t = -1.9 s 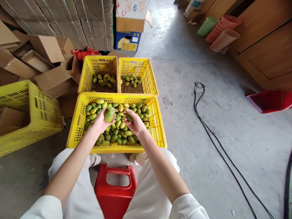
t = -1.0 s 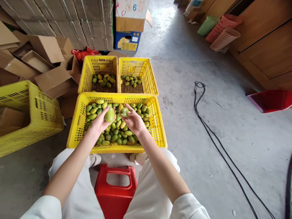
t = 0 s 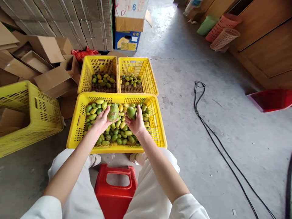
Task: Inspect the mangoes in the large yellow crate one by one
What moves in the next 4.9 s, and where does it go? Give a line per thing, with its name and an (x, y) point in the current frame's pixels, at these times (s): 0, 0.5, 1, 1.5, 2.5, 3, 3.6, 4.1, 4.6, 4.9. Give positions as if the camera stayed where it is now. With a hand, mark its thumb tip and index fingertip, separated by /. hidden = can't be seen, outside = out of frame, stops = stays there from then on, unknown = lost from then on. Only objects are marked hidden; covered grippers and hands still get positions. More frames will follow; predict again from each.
left hand: (110, 106)/(113, 106) (108, 104)/(115, 107) (108, 104)/(115, 108) (108, 104)/(114, 108) (111, 106)/(110, 107) (104, 104)/(111, 106) (110, 106)/(116, 108) (108, 104)/(115, 107) (116, 110)/(113, 106) (116, 111)/(113, 109)
right hand: (134, 100)/(130, 111) (131, 102)/(127, 110) (129, 104)/(126, 110) (127, 104)/(127, 108) (128, 111)/(131, 107) (131, 104)/(130, 108) (131, 105)/(127, 110) (126, 108)/(130, 110) stops

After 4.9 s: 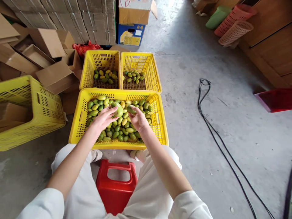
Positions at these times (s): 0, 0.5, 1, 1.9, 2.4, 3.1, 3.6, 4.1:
large light green mango: (117, 110) (112, 113) (110, 114) (113, 113) (112, 111) (114, 112) stops
left hand: (118, 107)/(115, 105) (115, 105)/(114, 104) (113, 104)/(112, 106) (117, 106)/(115, 107) (114, 103)/(116, 105) (113, 103)/(117, 106) (118, 105)/(117, 106) (115, 105)/(114, 103)
right hand: (130, 106)/(134, 107) (134, 107)/(134, 103) (136, 101)/(132, 106) (134, 98)/(129, 106) (128, 103)/(132, 107) (129, 101)/(128, 105) (137, 97)/(130, 108) (127, 104)/(129, 107)

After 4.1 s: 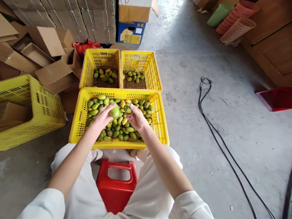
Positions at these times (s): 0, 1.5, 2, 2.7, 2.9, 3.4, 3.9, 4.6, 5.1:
right hand: (127, 103)/(130, 106) (136, 98)/(131, 105) (135, 102)/(132, 104) (136, 99)/(131, 105) (129, 102)/(131, 106) (129, 104)/(127, 107) (130, 103)/(128, 107) (130, 100)/(130, 107) (134, 104)/(131, 105)

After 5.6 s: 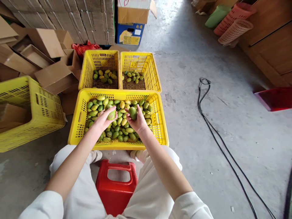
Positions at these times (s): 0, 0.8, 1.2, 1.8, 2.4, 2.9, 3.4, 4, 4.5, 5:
left hand: (116, 107)/(113, 105) (112, 101)/(113, 103) unknown

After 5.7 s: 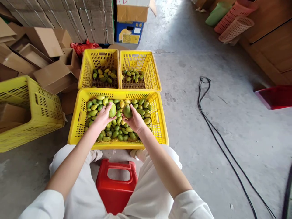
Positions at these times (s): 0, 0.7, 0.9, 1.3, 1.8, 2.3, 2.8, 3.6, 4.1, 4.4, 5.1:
small dark green mango: (128, 111) (131, 110) (131, 108) (130, 108) (131, 110) (132, 111) (131, 112) (133, 110) (133, 114) (134, 114) (130, 111)
left hand: (113, 103)/(113, 105) (110, 103)/(114, 103) (110, 104)/(112, 103) (113, 106)/(111, 103) (109, 106)/(108, 105) (113, 108)/(110, 107) (112, 103)/(109, 104) (110, 101)/(107, 104) (107, 103)/(109, 104) (107, 103)/(109, 103) (117, 104)/(113, 105)
right hand: (127, 102)/(126, 107) (132, 102)/(129, 106) (132, 102)/(132, 102) (131, 104)/(135, 106) (133, 105)/(134, 106) (133, 105)/(132, 103) (134, 106)/(129, 106) (133, 102)/(135, 106) (133, 108)/(135, 109) (130, 103)/(133, 107) (128, 104)/(130, 106)

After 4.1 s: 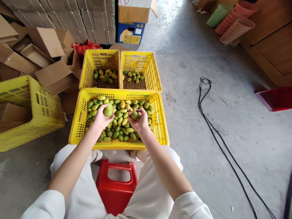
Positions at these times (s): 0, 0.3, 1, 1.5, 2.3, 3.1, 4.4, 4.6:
large light green mango: (108, 110) (108, 110) (117, 109) (111, 111) hidden (118, 109) (113, 112) (114, 112)
small dark green mango: (134, 114) (135, 114) (131, 111) (133, 109) (134, 113) (135, 113) (128, 113) (129, 114)
left hand: (108, 104)/(110, 104) (108, 103)/(110, 104) (118, 104)/(113, 106) (110, 103)/(114, 107) unknown
right hand: (134, 108)/(136, 110) (131, 103)/(134, 108) (129, 104)/(131, 106) (133, 102)/(134, 106) (132, 100)/(134, 107) (137, 101)/(133, 109) (130, 111)/(131, 105) (130, 110)/(131, 105)

